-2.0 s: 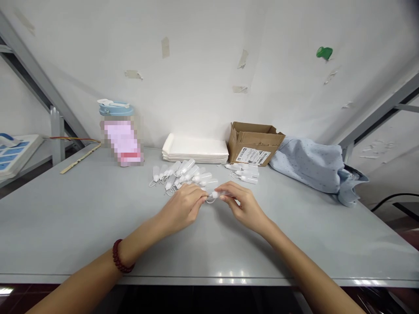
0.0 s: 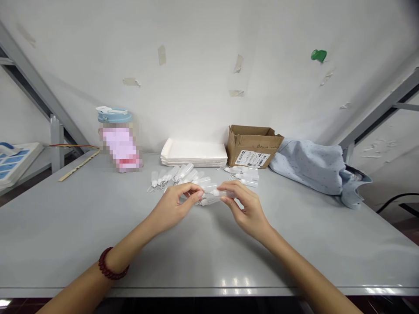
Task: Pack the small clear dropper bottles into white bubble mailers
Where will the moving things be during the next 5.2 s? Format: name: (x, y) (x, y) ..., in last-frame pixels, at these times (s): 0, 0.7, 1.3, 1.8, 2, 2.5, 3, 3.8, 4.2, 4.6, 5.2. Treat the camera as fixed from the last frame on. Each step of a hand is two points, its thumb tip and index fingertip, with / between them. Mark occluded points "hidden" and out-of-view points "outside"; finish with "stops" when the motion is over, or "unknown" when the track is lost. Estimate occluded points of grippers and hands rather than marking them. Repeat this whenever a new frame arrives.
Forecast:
small clear dropper bottle: (222, 193) (219, 198) (220, 198) (217, 196) (220, 193) (217, 196) (181, 170) hidden hidden hidden hidden
small clear dropper bottle: (249, 183) (249, 183) (249, 183) (249, 183) (249, 183) (249, 183) (248, 182) (231, 189) (223, 196) stops
left hand: (203, 193)/(205, 197) (205, 198)/(204, 214) (205, 199)/(207, 206) (205, 198)/(204, 209) (198, 186)/(203, 199) (202, 195)/(202, 205) (183, 175)/(182, 190) (196, 191)/(198, 187) (198, 191)/(201, 194) (201, 196)/(205, 200) (202, 195)/(207, 200)
right hand: (224, 196)/(217, 190) (220, 200)/(214, 196) (223, 192)/(218, 199) (219, 196)/(216, 194) (221, 194)/(218, 192) (220, 195)/(216, 193) (248, 183)/(245, 181) (230, 192)/(225, 187) (222, 200)/(217, 193) (220, 202)/(214, 196) (220, 203)/(214, 195)

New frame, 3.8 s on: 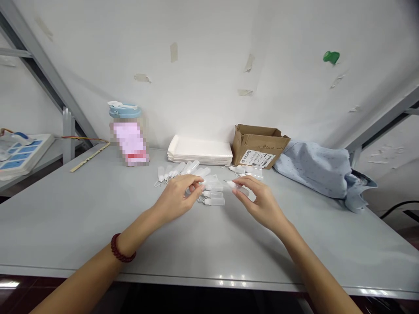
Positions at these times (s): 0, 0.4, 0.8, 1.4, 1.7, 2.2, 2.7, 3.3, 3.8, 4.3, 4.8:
small clear dropper bottle: (238, 187) (231, 193) (229, 195) (229, 193) (230, 193) (230, 194) (229, 194) (229, 195) (225, 197) stops
left hand: (203, 187)/(205, 184) (205, 187)/(207, 191) (208, 192)/(212, 196) (209, 192)/(213, 197) (209, 192)/(212, 197) (208, 191)/(211, 195) (208, 192)/(212, 198) (209, 192)/(211, 200) (207, 196)/(209, 205) stops
right hand: (236, 189)/(231, 185) (229, 197)/(223, 190) (227, 199)/(221, 192) (227, 200)/(221, 192) (226, 199)/(221, 191) (227, 198)/(222, 190) (226, 198)/(221, 191) (228, 199)/(221, 193) (226, 201)/(217, 195) stops

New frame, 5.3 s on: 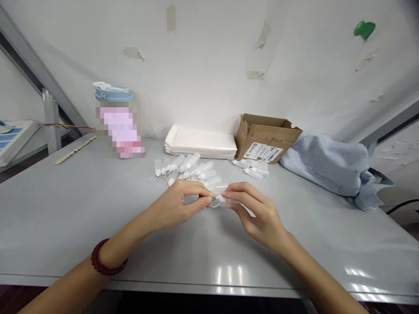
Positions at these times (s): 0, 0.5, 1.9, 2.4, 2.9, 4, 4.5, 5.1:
small clear dropper bottle: (228, 200) (228, 196) (243, 193) (241, 190) (236, 194) (231, 191) hidden hidden
right hand: (235, 203)/(221, 199) (235, 200)/(222, 196) (243, 196)/(234, 189) (246, 193)/(235, 188) (243, 198)/(230, 194) (237, 195)/(231, 187) (255, 180)/(252, 172) (247, 182)/(247, 181)

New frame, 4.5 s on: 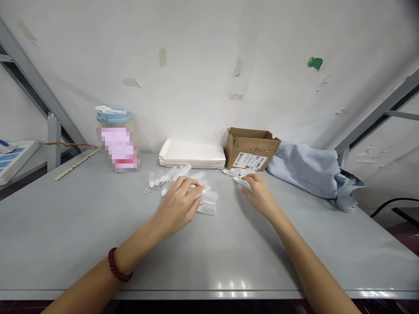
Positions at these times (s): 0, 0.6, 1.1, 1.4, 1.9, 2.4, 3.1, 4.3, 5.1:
small clear dropper bottle: (243, 181) (237, 184) (229, 178) (224, 190) (221, 193) (222, 193) (221, 195) (219, 196) (224, 193)
left hand: (199, 195)/(206, 190) (198, 191)/(201, 181) (199, 190)/(203, 181) (198, 183)/(202, 183) (203, 188)/(205, 195) (203, 188)/(206, 195) (203, 194)/(208, 198) (204, 197)/(207, 201) (207, 196)/(210, 196)
right hand: (243, 187)/(240, 179) (236, 188)/(237, 188) (233, 184)/(227, 184) (225, 193)/(219, 190) (223, 197)/(217, 193) (224, 198)/(218, 193) (225, 198)/(216, 193) (225, 200)/(213, 192) (229, 194)/(218, 188)

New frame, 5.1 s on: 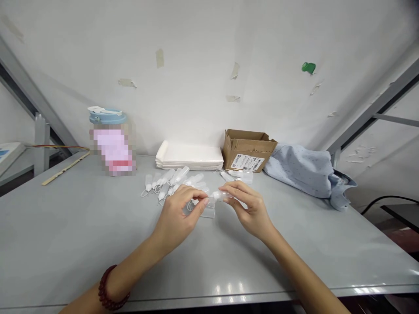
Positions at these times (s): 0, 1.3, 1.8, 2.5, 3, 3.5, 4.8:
small clear dropper bottle: (223, 195) (182, 160) hidden hidden hidden hidden hidden
small clear dropper bottle: hidden hidden (229, 176) (237, 176) (224, 191) (223, 191) (220, 197)
left hand: (206, 199)/(209, 199) (167, 171)/(169, 172) (167, 175)/(159, 166) (210, 210)/(213, 201) (199, 194)/(203, 193) (200, 194)/(202, 202) (199, 189)/(199, 198)
right hand: (228, 196)/(217, 191) (244, 183)/(232, 173) (238, 191)/(223, 180) (232, 180)/(234, 185) (222, 195)/(224, 198) (221, 196)/(224, 200) (219, 201)/(221, 207)

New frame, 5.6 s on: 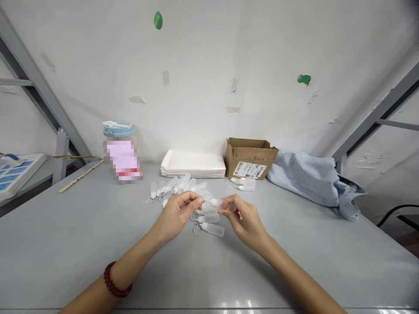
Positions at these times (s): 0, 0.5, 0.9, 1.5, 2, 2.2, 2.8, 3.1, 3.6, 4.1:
left hand: (202, 198)/(201, 209) (203, 200)/(202, 208) (203, 202)/(203, 211) (203, 202)/(202, 212) (204, 208)/(203, 217) (203, 203)/(203, 214) (203, 201)/(203, 212) (204, 204)/(204, 214) (202, 203)/(203, 214) (200, 207)/(203, 211)
right hand: (223, 208)/(224, 213) (222, 210)/(220, 206) (221, 211)/(220, 208) (219, 210)/(218, 205) (219, 213)/(217, 210) (219, 210)/(218, 206) (221, 209)/(219, 205) (220, 210)/(218, 207) (219, 210)/(218, 205) (217, 209)/(214, 205)

